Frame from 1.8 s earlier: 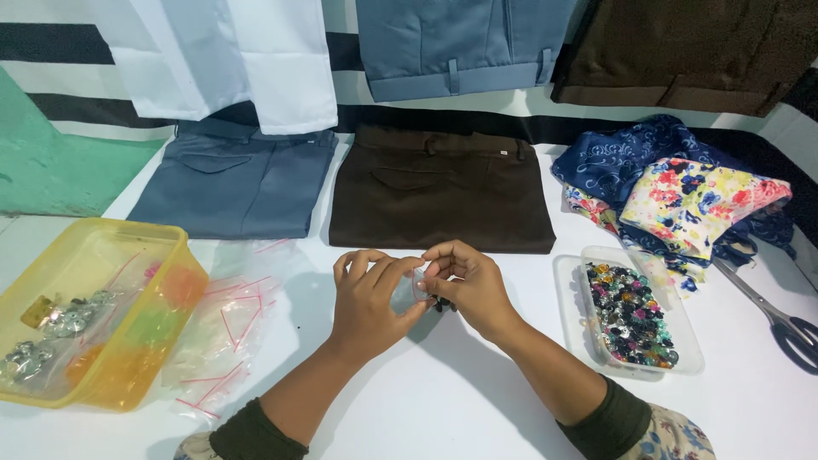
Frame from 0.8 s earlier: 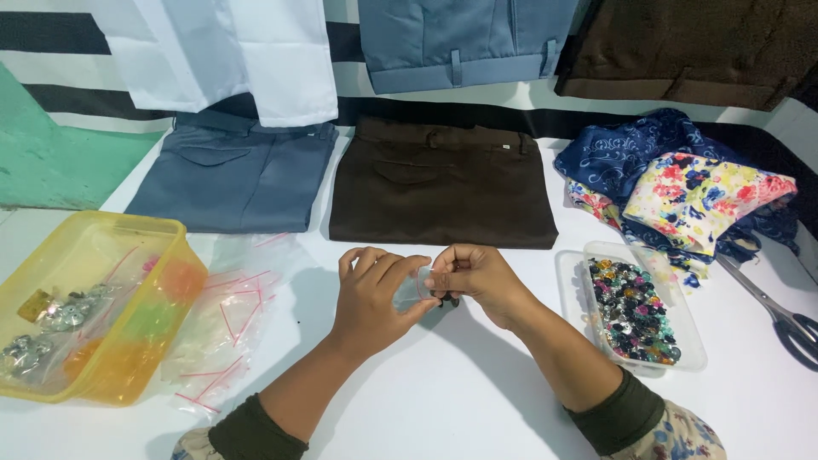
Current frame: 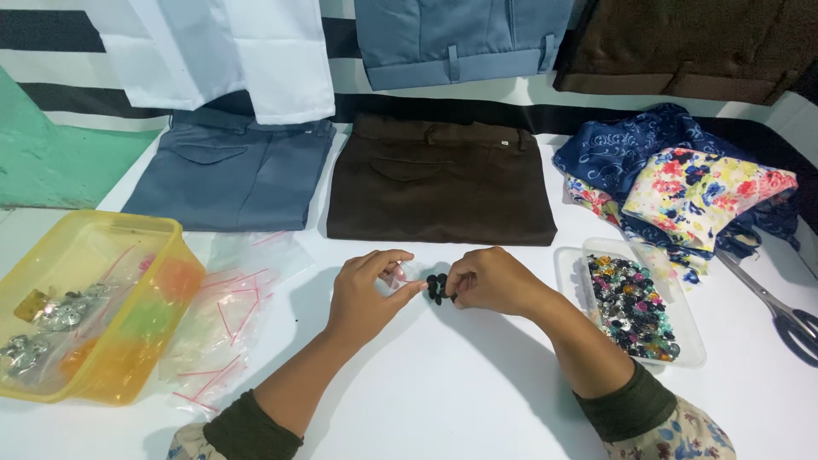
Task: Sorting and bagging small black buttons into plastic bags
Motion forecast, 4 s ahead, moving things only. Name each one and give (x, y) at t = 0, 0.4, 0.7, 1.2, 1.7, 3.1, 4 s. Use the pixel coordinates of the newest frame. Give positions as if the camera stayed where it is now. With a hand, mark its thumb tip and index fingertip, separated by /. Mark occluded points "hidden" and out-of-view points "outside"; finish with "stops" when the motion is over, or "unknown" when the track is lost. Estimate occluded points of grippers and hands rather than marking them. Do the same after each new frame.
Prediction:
right hand: (458, 305)/(451, 294) (446, 298)/(443, 292) (427, 271)/(426, 265) (445, 291)/(442, 289) (444, 295)/(444, 296) (437, 297)/(435, 291) (449, 282)/(443, 278)

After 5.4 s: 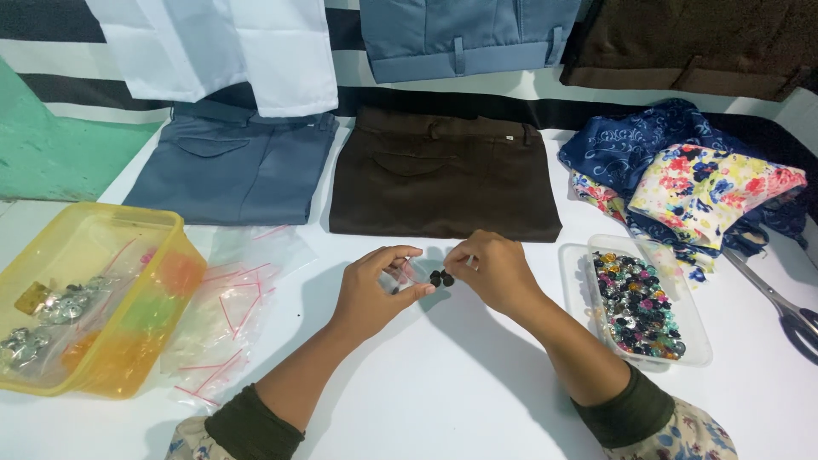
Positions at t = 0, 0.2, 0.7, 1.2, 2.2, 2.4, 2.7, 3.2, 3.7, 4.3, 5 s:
small clear zip bag: (400, 276) (399, 275) (401, 275) (403, 278) (407, 276) (406, 276) (405, 275) (408, 275) (410, 274) (408, 269) (412, 288)
small black button: (447, 281) (447, 282) (440, 264) hidden hidden hidden hidden hidden hidden hidden hidden
small black button: (445, 273) (445, 273) (445, 273) (445, 273) (422, 266) hidden hidden hidden hidden hidden hidden
small black button: (435, 281) (435, 281) (435, 281) (435, 281) (435, 281) (435, 281) (436, 280) (438, 265) hidden hidden hidden
left hand: (432, 290)/(418, 257) (431, 289)/(418, 257) (429, 290)/(418, 258) (433, 294)/(421, 259) (432, 290)/(419, 255) (433, 292)/(420, 256) (433, 292)/(419, 257) (433, 292)/(420, 255) (430, 286)/(421, 251) (428, 284)/(411, 236) (411, 263)/(428, 243)
right hand: (452, 270)/(448, 267) (454, 277)/(451, 272) (444, 268)/(448, 262) (434, 265)/(433, 261) (427, 268)/(429, 261) (430, 263)/(430, 259) (441, 279)/(438, 272) (442, 270)/(442, 263) (442, 266)/(435, 255) (447, 254)/(442, 241) (424, 271)/(422, 266)

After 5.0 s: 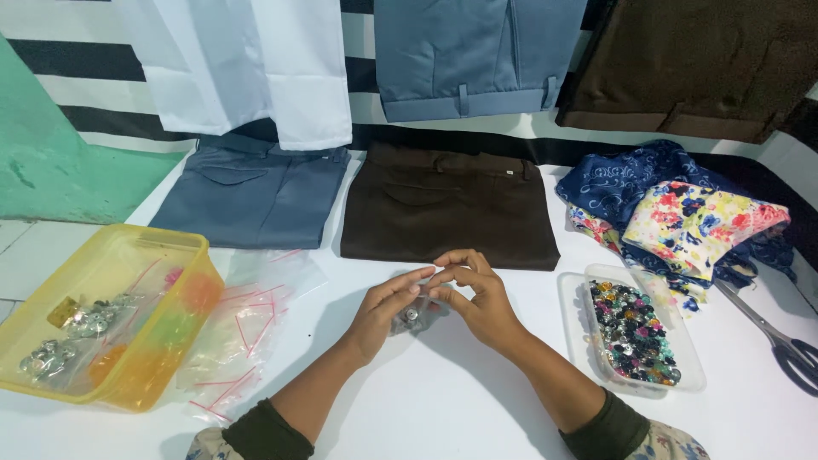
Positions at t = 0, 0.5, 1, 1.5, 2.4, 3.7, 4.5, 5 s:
small clear zip bag: (418, 308) (427, 305) (422, 301) (289, 370) (73, 324) hidden hidden hidden
left hand: (419, 283)/(434, 265) (435, 298)/(443, 294) (437, 313)/(433, 300) (305, 368)/(296, 350) (11, 351)/(54, 340) (569, 317)/(576, 311) (607, 318)/(610, 311) (604, 305)/(612, 306)
right hand: (430, 291)/(428, 287) (444, 272)/(444, 265) (436, 279)/(437, 283) (329, 331)/(333, 329) (122, 344)/(127, 346) (644, 309)/(635, 293) (622, 321)/(624, 313) (637, 316)/(630, 309)

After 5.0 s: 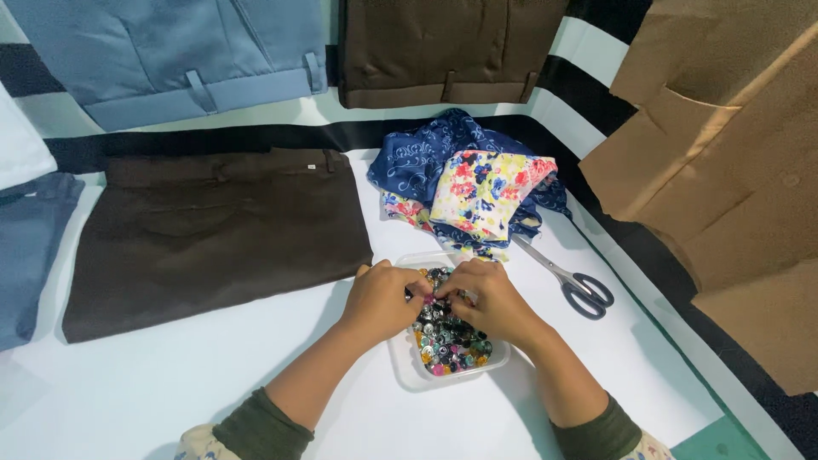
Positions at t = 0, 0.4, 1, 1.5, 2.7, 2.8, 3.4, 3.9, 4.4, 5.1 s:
dark gray round button: hidden hidden hidden hidden (429, 282) (429, 282) (292, 348) (233, 360) (239, 354) (239, 354)
dark gray round button: hidden hidden hidden hidden (445, 278) (444, 278) (314, 380) (258, 365) (267, 361) (280, 354)
left hand: (417, 299)/(424, 297) (421, 312)/(426, 296) (415, 289)/(418, 282) (422, 303)/(424, 301) (443, 291)/(440, 272) (444, 291)/(440, 272) (299, 359)/(294, 341) (233, 369)/(239, 357) (331, 356)/(345, 351) (439, 327)/(434, 315)
right hand: (447, 301)/(439, 296) (445, 309)/(438, 295) (444, 289)/(435, 278) (441, 301)/(438, 295) (449, 280)/(441, 272) (449, 279)/(442, 271) (331, 372)/(316, 371) (266, 355)/(249, 355) (419, 294)/(410, 286) (450, 318)/(447, 303)

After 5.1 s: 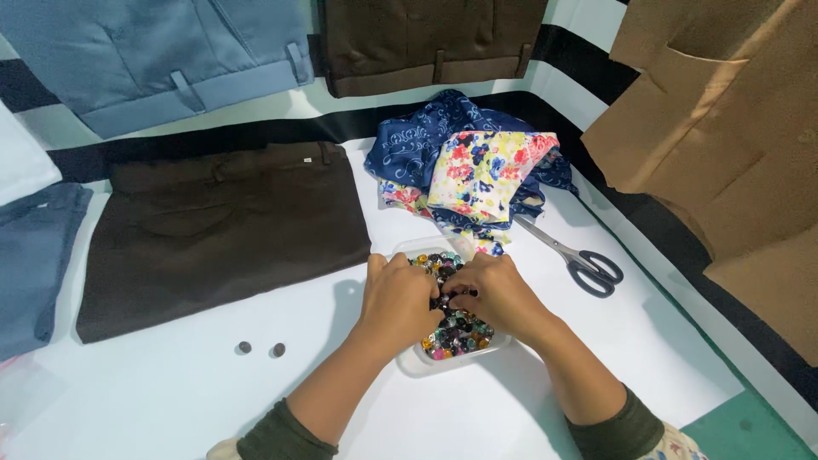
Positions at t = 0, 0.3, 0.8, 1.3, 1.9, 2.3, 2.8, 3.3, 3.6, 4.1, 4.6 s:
dark gray round button: hidden hidden hidden hidden hidden (436, 267) (438, 268) (424, 261) (403, 275) (241, 336) (241, 352)
dark gray round button: hidden hidden hidden hidden hidden hidden hidden hidden (437, 282) (317, 356) (270, 351)
left hand: (437, 313)/(432, 301) (433, 304)/(431, 300) (428, 290)/(431, 289) (428, 296)/(431, 287) (442, 277)/(444, 271) (435, 274)/(436, 264) (439, 274)/(441, 265) (423, 268)/(431, 250) (401, 282)/(406, 272) (236, 340)/(244, 344) (232, 355)/(241, 347)
right hand: (450, 303)/(446, 289) (452, 298)/(440, 288) (460, 285)/(446, 276) (457, 288)/(447, 277) (451, 275)/(454, 268) (451, 273)/(444, 269) (445, 273)/(446, 267) (442, 297)/(440, 291) (441, 284)/(441, 281) (317, 360)/(315, 352) (277, 350)/(279, 350)

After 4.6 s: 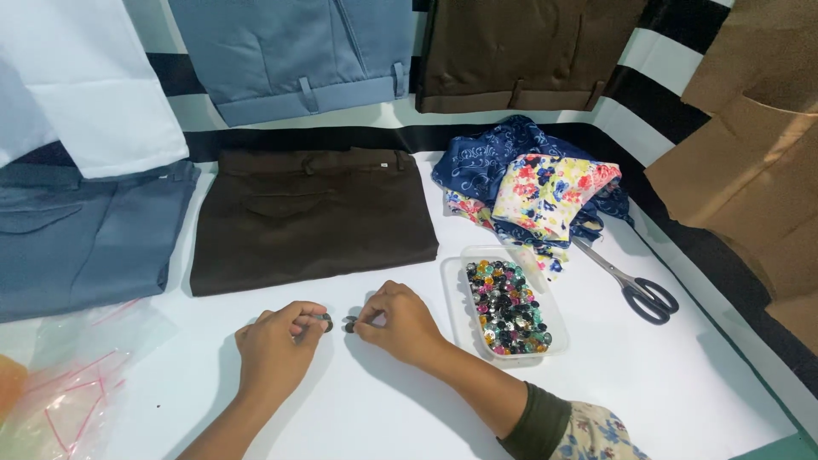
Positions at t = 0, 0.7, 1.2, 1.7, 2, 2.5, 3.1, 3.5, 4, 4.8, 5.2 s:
left hand: (320, 326)/(327, 320) (442, 323)/(449, 318) (507, 345)/(500, 329) (500, 311)/(498, 306) (497, 300)/(500, 295) (496, 298)/(502, 281) (500, 336)/(501, 332) (499, 329)/(497, 326) (504, 316)/(502, 316) (497, 289)/(504, 275) (491, 290)/(501, 285)
right hand: (358, 327)/(360, 327) (509, 284)/(502, 274) (525, 354)/(515, 311) (520, 317)/(515, 302) (518, 304)/(511, 290) (519, 293)/(512, 280) (521, 307)/(515, 302) (524, 333)/(523, 324) (515, 319)/(512, 312) (517, 323)/(510, 314) (520, 317)/(516, 309)

